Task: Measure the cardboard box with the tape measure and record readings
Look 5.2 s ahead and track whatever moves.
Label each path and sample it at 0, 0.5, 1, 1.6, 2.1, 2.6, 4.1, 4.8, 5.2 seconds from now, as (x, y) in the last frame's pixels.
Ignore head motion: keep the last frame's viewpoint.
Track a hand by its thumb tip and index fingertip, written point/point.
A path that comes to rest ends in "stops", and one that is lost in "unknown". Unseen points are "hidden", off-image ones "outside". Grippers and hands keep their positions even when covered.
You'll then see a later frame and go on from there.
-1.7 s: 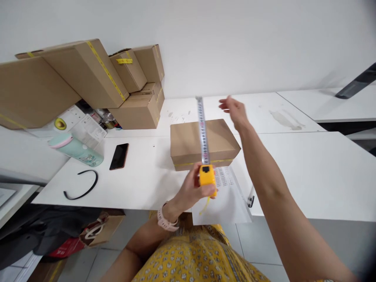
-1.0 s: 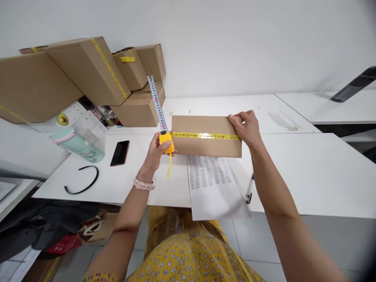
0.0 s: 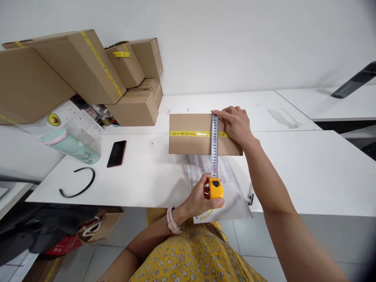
cardboard box with yellow tape: (204, 135) (204, 135) (205, 135) (205, 136) (202, 148) (201, 139) stops
yellow tape measure: (216, 189) (218, 191) (218, 192) (212, 193) (201, 207) (206, 218) (192, 182) (193, 186) (193, 186)
black and clear pen: (251, 196) (251, 196) (251, 196) (251, 196) (251, 196) (251, 196) (282, 201) (242, 186) (243, 177)
left hand: (226, 204)/(217, 183) (230, 205)/(218, 183) (228, 206)/(217, 183) (221, 209)/(213, 183) (207, 226)/(204, 197) (211, 240)/(211, 204) (209, 203)/(214, 188) (222, 215)/(228, 196) (230, 218)/(226, 197)
right hand: (224, 114)/(212, 112) (224, 115)/(211, 113) (225, 115)/(212, 113) (222, 116)/(214, 111) (212, 152)/(215, 139) (252, 149)/(238, 144) (268, 191)/(264, 182) (222, 176)/(226, 181) (220, 177)/(223, 180)

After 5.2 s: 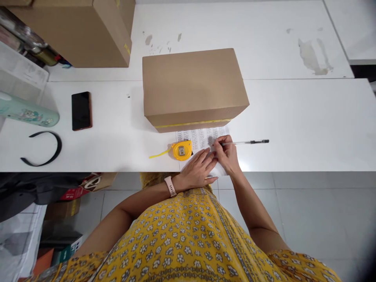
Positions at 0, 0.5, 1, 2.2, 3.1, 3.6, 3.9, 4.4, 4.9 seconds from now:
black and clear pen: (242, 143) (237, 148) (235, 148) (236, 147) stops

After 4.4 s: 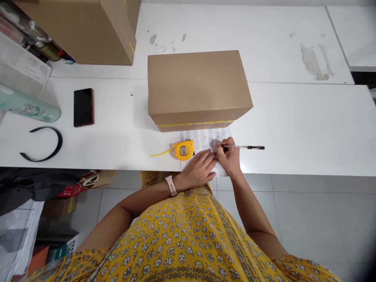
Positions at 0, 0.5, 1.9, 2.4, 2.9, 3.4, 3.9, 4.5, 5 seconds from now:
yellow tape measure: (184, 150) (184, 150) (184, 150) (184, 150) (185, 147) (195, 161) (153, 132) (128, 86) (130, 83)
black and clear pen: (239, 146) (239, 146) (241, 146) (241, 146) (250, 153) (235, 146) stops
left hand: (216, 174)/(216, 159) (216, 174)/(216, 159) (216, 174)/(215, 159) (216, 174)/(215, 159) (197, 164)/(197, 153) (200, 170)/(197, 147) (156, 142)/(152, 117) (124, 71)/(126, 69) (128, 64)/(135, 71)
right hand: (217, 144)/(221, 148) (217, 145)/(221, 148) (218, 144)/(223, 147) (218, 144)/(224, 147) (253, 142)/(247, 137) (215, 151)/(204, 155) (264, 97)/(252, 117) (239, 66)/(240, 82) (235, 69)/(237, 81)

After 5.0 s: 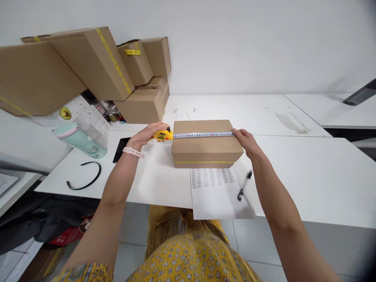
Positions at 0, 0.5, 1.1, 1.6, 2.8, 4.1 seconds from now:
yellow tape measure: (163, 135) (178, 167) (224, 190) (201, 190) (214, 208) (209, 210)
left hand: (170, 128)/(170, 130) (187, 170)/(188, 155) (237, 183)/(228, 180) (215, 199)/(206, 180) (229, 219)/(219, 201) (220, 230)/(215, 203)
right hand: (231, 129)/(234, 136) (240, 112)/(240, 120) (207, 119)/(211, 123) unknown

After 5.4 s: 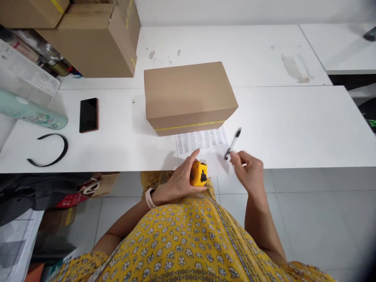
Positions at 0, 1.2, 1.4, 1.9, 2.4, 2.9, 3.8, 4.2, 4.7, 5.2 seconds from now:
yellow tape measure: (199, 174) (176, 152) stops
black and clear pen: (233, 144) (243, 147) (242, 148) (242, 146) (241, 146) (242, 146) (242, 145) (244, 145) (243, 142) (241, 143)
left hand: (206, 188)/(199, 149) (214, 180)/(219, 157) (217, 183)/(218, 158) (220, 177)/(218, 157) stops
right hand: (229, 151)/(232, 163) (218, 140)/(220, 143) (217, 141)/(222, 143) (218, 142)/(224, 147) stops

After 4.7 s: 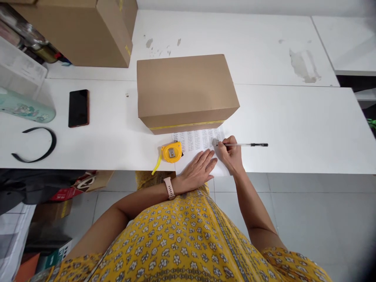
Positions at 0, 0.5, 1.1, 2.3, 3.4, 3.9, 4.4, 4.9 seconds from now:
yellow tape measure: (172, 152) (172, 152) (172, 152) (172, 152) (175, 152) (182, 162) (103, 90) (116, 87)
left hand: (213, 176)/(215, 159) (213, 177)/(215, 159) (213, 176)/(215, 159) (213, 177)/(215, 159) (179, 160)/(177, 146) (184, 173)/(180, 149) (83, 77)/(94, 80) (96, 69)/(106, 82)
right hand: (218, 143)/(223, 146) (217, 144)/(222, 148) (218, 144)/(222, 148) (219, 143)/(223, 147) (252, 141)/(245, 132) (198, 151)/(191, 158) (256, 56)/(250, 81) (218, 70)/(222, 87)

